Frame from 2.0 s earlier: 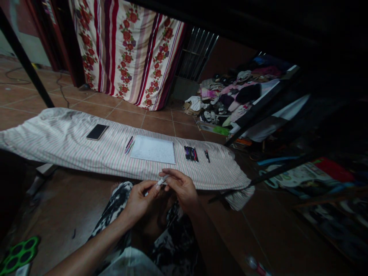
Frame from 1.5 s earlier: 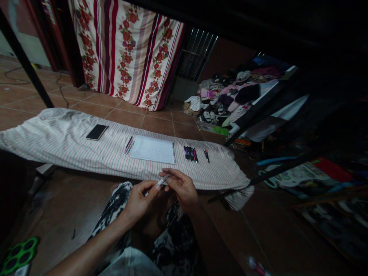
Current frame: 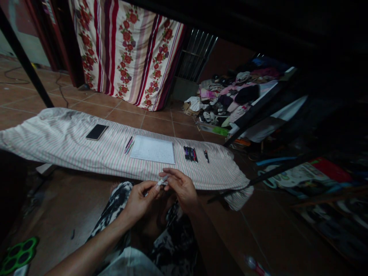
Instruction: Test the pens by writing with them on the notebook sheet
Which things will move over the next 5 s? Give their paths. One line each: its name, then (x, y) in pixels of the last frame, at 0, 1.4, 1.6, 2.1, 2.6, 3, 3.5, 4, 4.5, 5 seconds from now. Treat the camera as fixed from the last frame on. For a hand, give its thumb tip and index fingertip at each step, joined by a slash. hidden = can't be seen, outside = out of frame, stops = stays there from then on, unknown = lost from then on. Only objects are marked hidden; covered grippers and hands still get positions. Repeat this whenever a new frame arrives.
right hand: (166, 177)/(164, 172) (165, 180)/(164, 178) (167, 179)/(163, 174) (167, 178)/(163, 174) (167, 179)/(164, 175) (166, 181)/(166, 180) (167, 180)/(164, 171) (166, 181)/(166, 179) (167, 180)/(168, 182) (168, 181)/(166, 173)

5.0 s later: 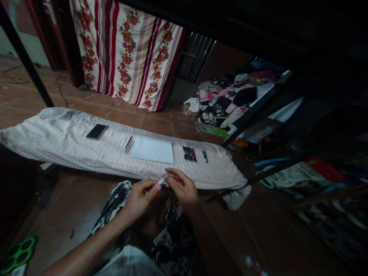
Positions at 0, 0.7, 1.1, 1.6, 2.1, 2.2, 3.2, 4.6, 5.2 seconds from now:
right hand: (168, 179)/(166, 171) (166, 179)/(167, 181) (168, 179)/(165, 172) (166, 181)/(166, 177) (167, 180)/(167, 178) (167, 179)/(167, 176) (168, 179)/(167, 177) (169, 175)/(169, 174) (169, 177)/(168, 174)

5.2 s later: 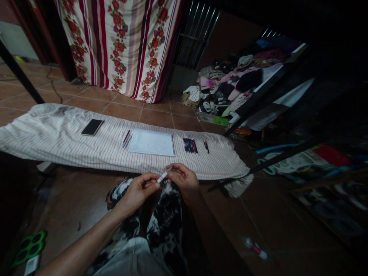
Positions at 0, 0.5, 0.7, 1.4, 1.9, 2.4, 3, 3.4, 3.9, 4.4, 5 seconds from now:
white pen: (162, 178) (161, 177) (161, 177) (162, 177) (160, 178) (163, 186) (164, 190) (165, 189) (161, 183) stops
left hand: (162, 184)/(162, 180) (161, 184)/(162, 180) (161, 184)/(162, 180) (161, 184)/(163, 181) (159, 184)/(161, 181) (161, 189)/(165, 189) (158, 193)/(166, 190) (158, 195)/(167, 190) (159, 187)/(162, 185) stops
right hand: (167, 172)/(167, 169) (170, 171)/(168, 169) (169, 173)/(169, 168) (170, 172)/(169, 169) (171, 174)/(168, 168) (176, 184)/(176, 185) (175, 187)/(179, 194) (173, 183)/(181, 201) (171, 168)/(170, 191) (172, 174)/(167, 171) (171, 176)/(171, 177)

